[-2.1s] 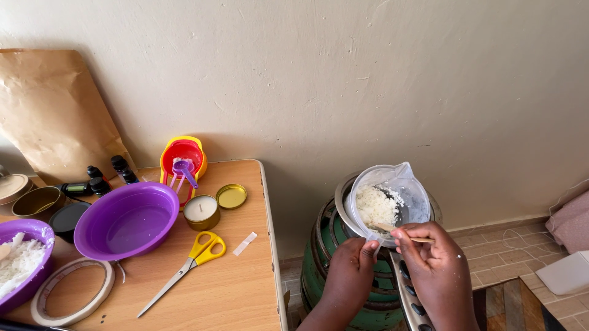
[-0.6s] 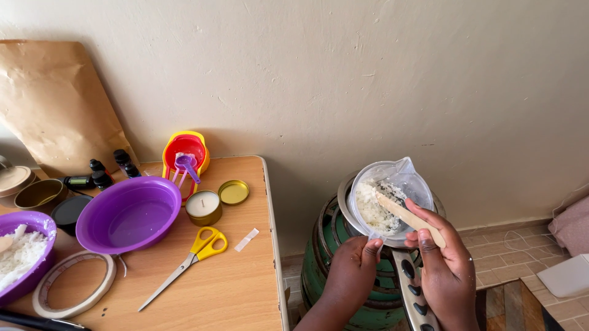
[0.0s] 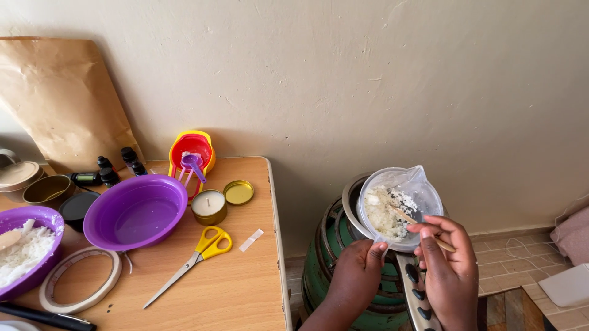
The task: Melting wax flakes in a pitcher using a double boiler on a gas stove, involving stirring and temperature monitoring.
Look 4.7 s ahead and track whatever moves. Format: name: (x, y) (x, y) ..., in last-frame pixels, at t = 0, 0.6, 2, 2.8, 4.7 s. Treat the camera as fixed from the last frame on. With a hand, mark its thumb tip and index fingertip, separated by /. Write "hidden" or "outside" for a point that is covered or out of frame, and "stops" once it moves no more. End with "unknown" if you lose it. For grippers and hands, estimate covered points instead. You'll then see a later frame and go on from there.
clear plastic pitcher with wax flakes: (399, 208) (399, 207) (396, 203) (399, 202) (396, 196)
wooden stirring stick: (419, 227) (407, 225) (401, 223) (412, 216) (412, 216)
left hand: (382, 239)/(378, 267) (383, 239)/(376, 267) (374, 233)/(374, 260) (373, 230)/(372, 259) (367, 221)/(357, 247)
right hand: (428, 233)/(426, 221) (430, 235)/(429, 220) (406, 232)/(407, 219) (467, 264)/(473, 254) unknown

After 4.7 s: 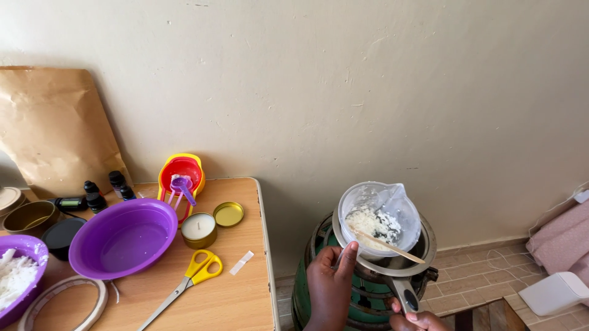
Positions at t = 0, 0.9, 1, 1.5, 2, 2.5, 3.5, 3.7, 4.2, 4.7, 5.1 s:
left hand: (353, 243)/(344, 270) (351, 244)/(350, 252) (355, 246)/(351, 251) (364, 252)/(350, 248) (360, 249)/(353, 254) (361, 250)/(354, 253) (355, 250)/(349, 257) (354, 249)/(348, 258) (354, 249)/(348, 259) (355, 250)/(350, 256) (361, 254)/(353, 256)

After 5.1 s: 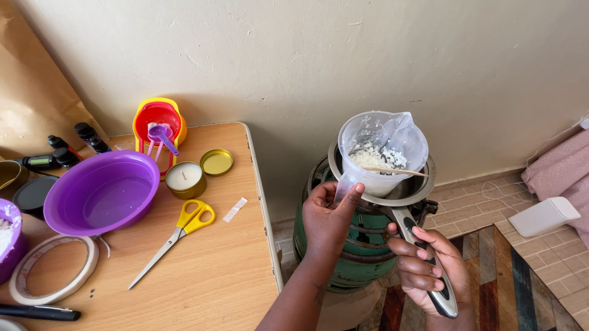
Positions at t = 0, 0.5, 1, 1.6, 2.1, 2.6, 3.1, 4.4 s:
left hand: (359, 187)/(350, 189) (358, 186)/(350, 190) (357, 186)/(348, 193) (362, 187)/(350, 199) (363, 186)/(351, 198) (364, 188)/(353, 198) stops
right hand: (414, 231)/(394, 228) (415, 231)/(395, 228) (414, 231)/(396, 229) (416, 230)/(397, 228) (416, 230)/(396, 227) (415, 231)/(398, 228) (415, 230)/(397, 228) (427, 240)/(390, 228)

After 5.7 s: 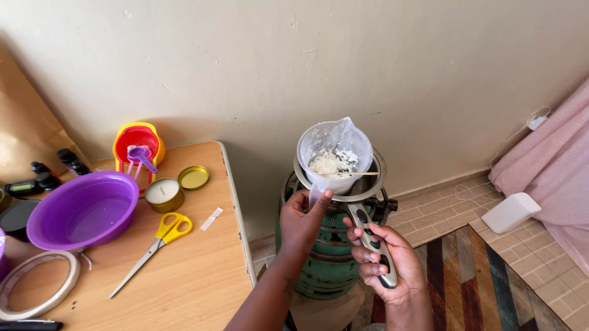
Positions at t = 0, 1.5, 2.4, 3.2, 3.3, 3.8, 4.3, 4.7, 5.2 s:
left hand: (328, 192)/(319, 207) (329, 191)/(321, 205) (328, 190)/(322, 202) (332, 190)/(324, 206) (331, 190)/(325, 205) (327, 187)/(322, 207) (320, 186)/(327, 194) (323, 187)/(329, 190) (324, 189)/(331, 187)
right hand: (371, 227)/(345, 222) (368, 225)/(344, 220) (368, 223)/(345, 218) (369, 222)/(347, 220) (369, 222)/(346, 220) (371, 222)/(351, 222) (378, 239)/(374, 236) (378, 240)/(374, 238) (377, 241)/(370, 238)

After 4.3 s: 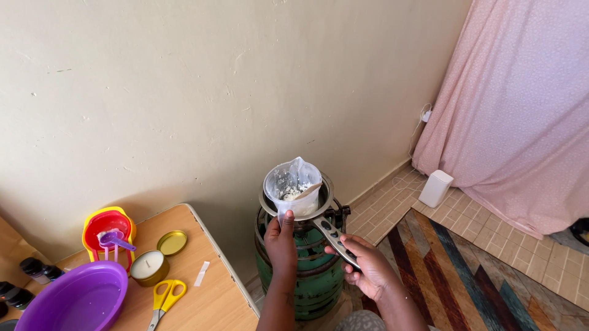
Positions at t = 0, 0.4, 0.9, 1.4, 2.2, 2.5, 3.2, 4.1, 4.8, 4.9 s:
wooden stirring stick: (307, 192) (307, 192) (307, 192) (307, 192) (307, 192) (307, 192) (307, 192) (307, 187) (314, 170) (304, 170)
left hand: (288, 212)/(295, 218) (291, 213)/(296, 213) (292, 214)/(296, 211) (287, 213)/(290, 233) (286, 225)/(290, 221) (291, 225)/(292, 225) (284, 210)/(291, 227) (283, 211)/(286, 214) (278, 215)/(286, 222) (278, 213)/(288, 217)
right hand: (342, 238)/(339, 237) (343, 239)/(340, 239) (342, 240)/(337, 240) (343, 239)/(336, 238) (339, 265)/(327, 264) unknown

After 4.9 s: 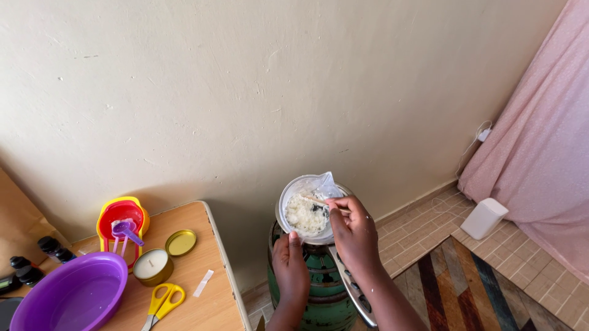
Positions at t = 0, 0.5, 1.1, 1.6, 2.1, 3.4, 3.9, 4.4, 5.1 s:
wooden stirring stick: (322, 203) (319, 214) (310, 219) (315, 211) (306, 214) (323, 214) (308, 225) (320, 213) (330, 219)
left hand: (292, 234)/(303, 239) (296, 234)/(307, 246) (291, 236)/(303, 247) (295, 235)/(305, 249) (292, 236)/(304, 246) (292, 236)/(303, 251) stops
right hand: (332, 208)/(327, 205) (329, 216)/(331, 219) (323, 224)/(312, 218) (331, 220)/(316, 209) (324, 207)/(313, 201) (341, 210)/(331, 206) (335, 225)/(316, 218) (340, 220)/(324, 209) (332, 221)/(327, 220)

